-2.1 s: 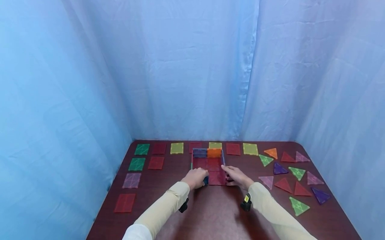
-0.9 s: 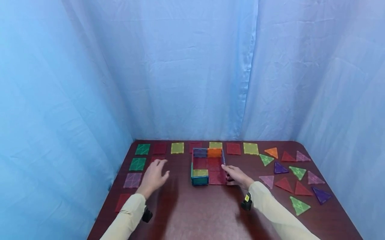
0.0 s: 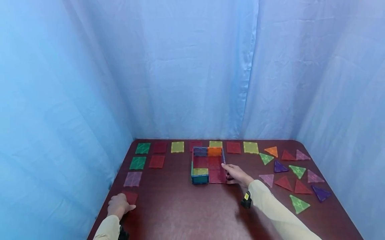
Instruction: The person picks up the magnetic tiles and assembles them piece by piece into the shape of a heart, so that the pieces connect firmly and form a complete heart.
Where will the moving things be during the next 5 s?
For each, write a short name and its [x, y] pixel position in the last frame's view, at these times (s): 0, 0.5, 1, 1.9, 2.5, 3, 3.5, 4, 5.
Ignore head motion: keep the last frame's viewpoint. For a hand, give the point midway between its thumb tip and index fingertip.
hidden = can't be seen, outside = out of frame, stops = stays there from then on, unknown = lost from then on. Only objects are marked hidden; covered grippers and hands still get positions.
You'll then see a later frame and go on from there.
red square magnetic tile: [128, 199] [166, 186] [208, 171] [219, 180] [219, 180] [218, 180] [217, 181] [217, 185] [217, 186]

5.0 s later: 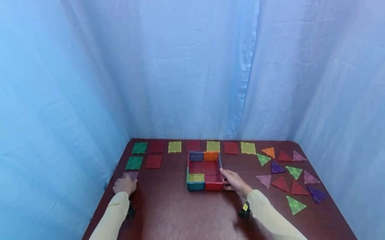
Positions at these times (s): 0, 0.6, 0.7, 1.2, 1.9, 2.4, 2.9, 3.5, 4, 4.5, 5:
light purple square magnetic tile: [129, 178] [137, 174] [145, 168] [184, 149] [198, 158] stops
red square magnetic tile: [153, 161] [153, 161] [153, 161] [153, 161] [153, 161] [153, 161] [153, 161] [154, 161] [164, 166] [166, 168] [175, 158]
left hand: [135, 177] [142, 175] [149, 168] [187, 150] [202, 158] [201, 159] [201, 158] [165, 161] [170, 169] [170, 168] [180, 158]

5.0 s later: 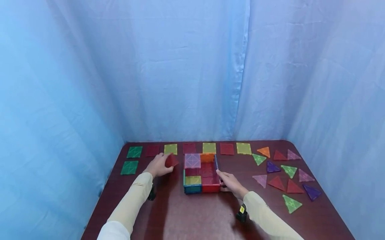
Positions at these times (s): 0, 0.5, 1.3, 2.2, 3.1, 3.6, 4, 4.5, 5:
red square magnetic tile: [171, 161] [199, 152] [210, 160] stops
green square magnetic tile: [129, 167] [129, 167] [129, 167] [129, 167] [129, 167] [132, 168] [146, 172] [151, 173] [157, 178]
left hand: [176, 161] [203, 152] [214, 159] [209, 160] [156, 160] [141, 175] [153, 174] [157, 175] [162, 177]

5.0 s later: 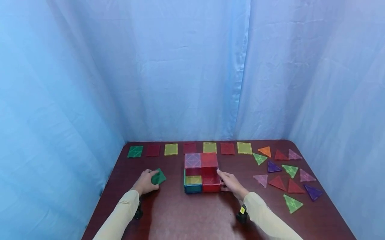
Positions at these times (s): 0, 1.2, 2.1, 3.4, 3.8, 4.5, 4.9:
green square magnetic tile: [158, 177] [193, 174] [194, 176] stops
green square magnetic tile: [135, 151] [135, 151] [135, 151] [135, 154] [140, 167] [152, 175] [178, 162]
left hand: [162, 176] [198, 175] [198, 179] [145, 164] [150, 176] [158, 174] [182, 161]

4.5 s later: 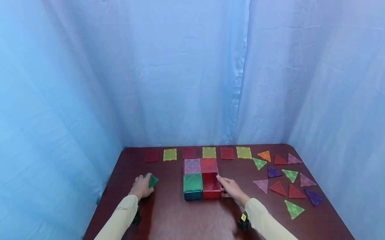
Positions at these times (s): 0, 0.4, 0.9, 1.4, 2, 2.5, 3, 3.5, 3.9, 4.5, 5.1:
multicolored magnetic tile box: [202, 179] [202, 179] [202, 179] [202, 179] [202, 179] [202, 179] [193, 179] [155, 184] [131, 190] [129, 190] [125, 191]
red square magnetic tile: [212, 195] [212, 195] [212, 195] [212, 195] [212, 195] [212, 195] [203, 195] [164, 200] [134, 208] stops
light purple square magnetic tile: [192, 166] [192, 166] [192, 166] [192, 166] [192, 166] [193, 167] [184, 167] [145, 173] [124, 177] [121, 178] [117, 179]
red square magnetic tile: [209, 165] [209, 165] [209, 165] [209, 165] [209, 165] [209, 166] [200, 166] [162, 171] [140, 177] [136, 177] [134, 177]
green square magnetic tile: [193, 182] [193, 182] [193, 182] [193, 182] [193, 182] [195, 182] [186, 183] [146, 190] [120, 195] [121, 197] [113, 198]
green square magnetic tile: [150, 181] [178, 167] [209, 174] [214, 178] [211, 181] [211, 181] [203, 181] [163, 187] [136, 194] [135, 194] [133, 193]
left hand: [157, 179] [182, 166] [213, 174] [218, 178] [205, 172] [189, 170] [179, 172] [141, 177] [121, 176] [119, 176] [117, 177]
right hand: [219, 179] [220, 177] [223, 174] [222, 174] [221, 175] [221, 173] [211, 173] [173, 178] unknown

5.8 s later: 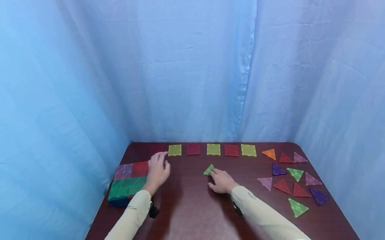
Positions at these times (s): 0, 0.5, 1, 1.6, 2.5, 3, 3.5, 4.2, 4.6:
lime green triangle magnetic tile: [209, 171] [201, 172] stops
light purple triangle magnetic tile: [266, 183] [266, 183] [266, 183] [242, 172] [210, 168] stops
left hand: [171, 156] [200, 176] [203, 177] [205, 177] [208, 178] stops
right hand: [212, 177] [205, 180] [242, 173] [243, 174] [215, 169] [214, 170] [217, 171] [260, 165] [272, 173]

